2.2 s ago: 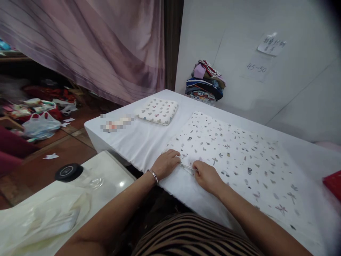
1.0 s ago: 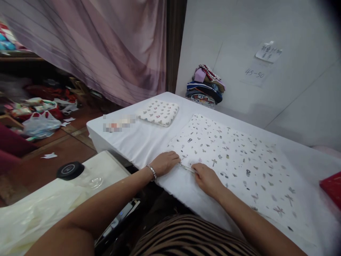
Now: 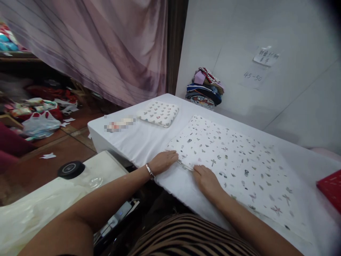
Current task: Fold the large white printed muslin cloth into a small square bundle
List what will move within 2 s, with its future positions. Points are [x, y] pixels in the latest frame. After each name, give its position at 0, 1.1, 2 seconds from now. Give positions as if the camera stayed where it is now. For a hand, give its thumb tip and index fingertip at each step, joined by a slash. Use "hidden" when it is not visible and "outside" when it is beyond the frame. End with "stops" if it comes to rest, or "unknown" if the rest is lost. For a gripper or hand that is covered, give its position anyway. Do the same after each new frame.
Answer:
right hand: [196, 174]/[194, 177] [202, 174]/[193, 171] [194, 171]/[187, 162]

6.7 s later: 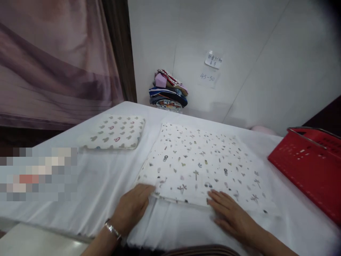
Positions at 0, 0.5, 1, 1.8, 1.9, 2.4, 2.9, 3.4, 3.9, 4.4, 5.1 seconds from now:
large white printed muslin cloth: [201, 155] [210, 160] [213, 162] stops
left hand: [143, 197]/[155, 190] [147, 198]/[156, 190] [179, 207]/[183, 200] [194, 204]/[194, 200] [195, 205]/[194, 200] [195, 200]/[194, 199] [195, 202]/[194, 202] [196, 204]/[193, 206] [194, 205]/[194, 206] [193, 205]/[194, 202] [193, 203]/[193, 203]
right hand: [219, 221]/[209, 202] [279, 230]/[268, 212] [274, 221]/[262, 208] [227, 206]/[222, 207] [227, 206]/[221, 205] [231, 208]/[220, 207] [224, 209]/[217, 206] [227, 208]/[220, 208] [225, 209]/[218, 206] [225, 212]/[217, 207] [226, 207]/[219, 205]

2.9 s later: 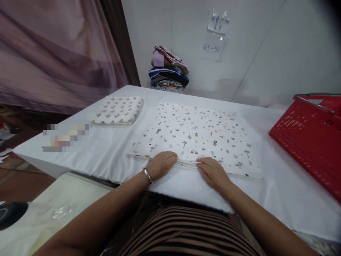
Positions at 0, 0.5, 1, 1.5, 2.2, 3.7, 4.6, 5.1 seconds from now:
left hand: [175, 162]/[176, 163] [177, 164]/[176, 166] [176, 164]/[177, 166] [175, 165]/[177, 164] [175, 163]/[176, 164] [183, 169]/[183, 168] [183, 169]/[183, 169] [180, 168]/[182, 167]

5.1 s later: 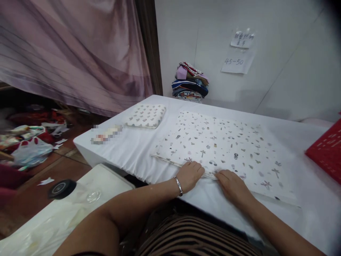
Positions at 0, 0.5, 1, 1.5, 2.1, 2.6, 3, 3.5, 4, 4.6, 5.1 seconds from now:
left hand: [198, 174]/[200, 174] [192, 171]/[193, 171] [172, 165]/[177, 161] [173, 163]/[175, 161] [173, 160]/[175, 160] [173, 164]/[175, 163] [172, 162]/[174, 162] [173, 162]/[173, 162] [172, 164]/[173, 163] [173, 162]/[174, 162] [170, 164]/[171, 165]
right hand: [221, 179]/[215, 177] [207, 176]/[201, 171] [201, 174]/[195, 171] [201, 174]/[194, 170] [200, 174]/[194, 171] [200, 174]/[195, 171] [200, 174]/[195, 171] [200, 174]/[195, 171] [201, 174]/[194, 171] [201, 171]/[195, 170] [199, 175]/[196, 177]

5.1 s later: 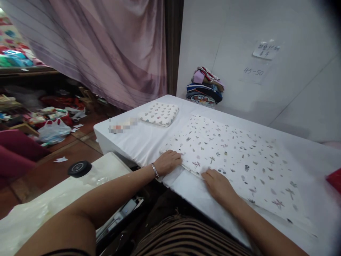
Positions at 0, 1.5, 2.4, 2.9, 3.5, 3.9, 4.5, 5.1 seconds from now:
left hand: [179, 163]/[180, 164] [179, 161]/[180, 162] [178, 161]/[181, 162] [178, 161]/[178, 163] [178, 163]/[178, 164] [177, 163]/[176, 166] [163, 148]/[160, 151] [164, 150]/[162, 149]
right hand: [207, 179]/[203, 180] [189, 169]/[188, 169] [189, 170]/[188, 170] [192, 170]/[189, 171] [189, 171]/[187, 172] [190, 173]/[185, 172] [193, 174]/[184, 170] [190, 174]/[183, 170]

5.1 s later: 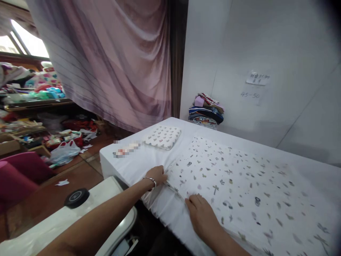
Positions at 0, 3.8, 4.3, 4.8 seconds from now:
large white printed muslin cloth: [238, 181] [226, 172] stops
right hand: [192, 208]/[185, 203] outside outside outside

